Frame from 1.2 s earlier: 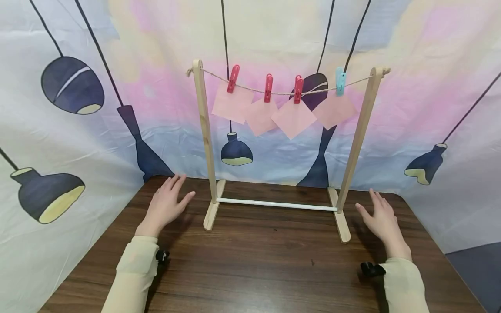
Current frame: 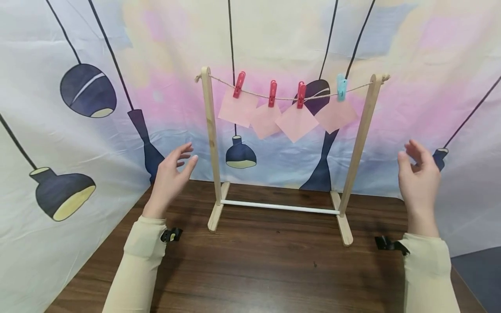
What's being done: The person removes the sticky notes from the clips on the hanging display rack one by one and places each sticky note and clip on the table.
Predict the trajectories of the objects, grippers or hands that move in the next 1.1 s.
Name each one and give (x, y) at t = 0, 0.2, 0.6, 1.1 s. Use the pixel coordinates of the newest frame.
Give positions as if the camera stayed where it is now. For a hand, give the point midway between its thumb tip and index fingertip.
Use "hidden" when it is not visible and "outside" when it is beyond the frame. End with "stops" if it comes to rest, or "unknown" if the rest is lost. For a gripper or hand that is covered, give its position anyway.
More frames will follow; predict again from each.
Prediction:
left hand: (187, 150) (192, 142) (203, 131) (219, 128)
right hand: (401, 144) (406, 116) (369, 62) (296, 41)

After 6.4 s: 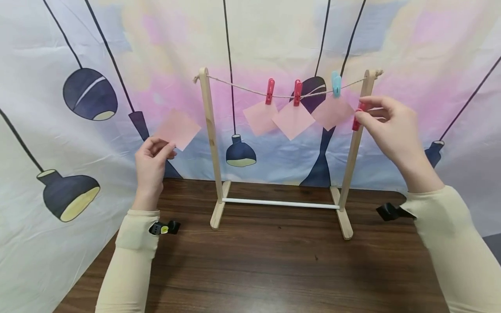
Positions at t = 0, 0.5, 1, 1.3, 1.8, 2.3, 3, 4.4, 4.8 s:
pink sticky note: (180, 130) (175, 146) (187, 170) (189, 184) (191, 198) (193, 208) (195, 211) (196, 217) (196, 217)
red clip: (359, 116) (379, 146) (380, 181) (378, 195) (369, 216) (368, 227) stops
left hand: (165, 142) (157, 154) (166, 174) (169, 186) (172, 200) (175, 208) (176, 212) (176, 206) (188, 184)
right hand: (352, 106) (373, 135) (374, 170) (372, 187) (363, 207) (362, 218) (360, 221) (368, 212) (377, 179)

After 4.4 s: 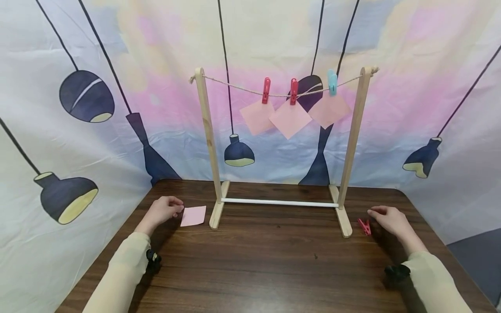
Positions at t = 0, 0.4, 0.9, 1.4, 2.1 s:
left hand: (175, 207) (187, 184) (193, 159) (205, 154) (230, 139)
right hand: (366, 209) (375, 176) (379, 135) (373, 117) (334, 82)

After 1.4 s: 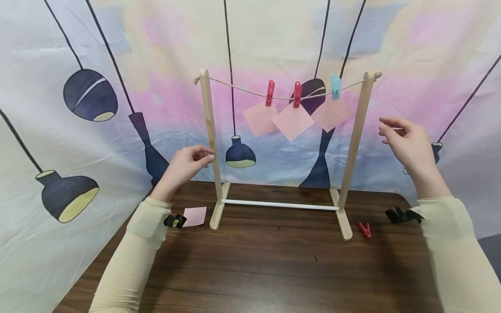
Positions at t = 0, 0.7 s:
left hand: (207, 155) (233, 140)
right hand: (375, 121) (338, 86)

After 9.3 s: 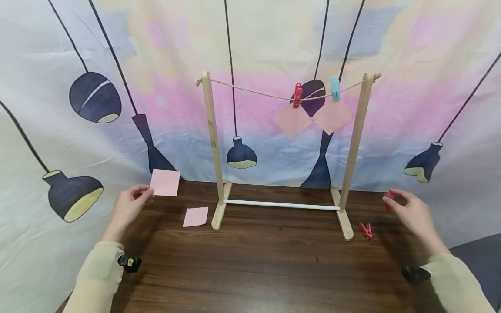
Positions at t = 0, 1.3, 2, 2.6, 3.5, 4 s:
pink sticky note: (165, 183) (167, 203) (168, 206) (167, 209) (166, 211) (165, 213)
red clip: (390, 202) (382, 228) stops
left hand: (145, 189) (146, 212) (144, 214) (142, 219) (141, 219) (139, 216)
right hand: (382, 193) (379, 224) (377, 224) (376, 224) (379, 221) (384, 221)

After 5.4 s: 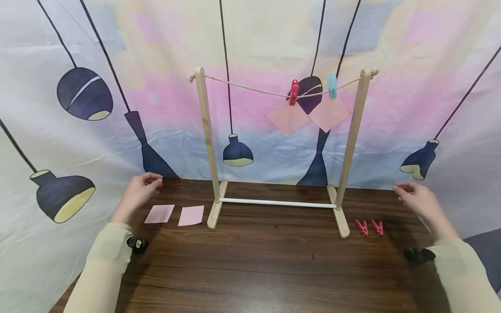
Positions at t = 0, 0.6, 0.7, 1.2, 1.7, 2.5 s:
left hand: (154, 180) (166, 158) (170, 156) (194, 145) (220, 139) (255, 128)
right hand: (389, 187) (398, 150) (397, 144) (375, 117) (351, 93) (309, 79)

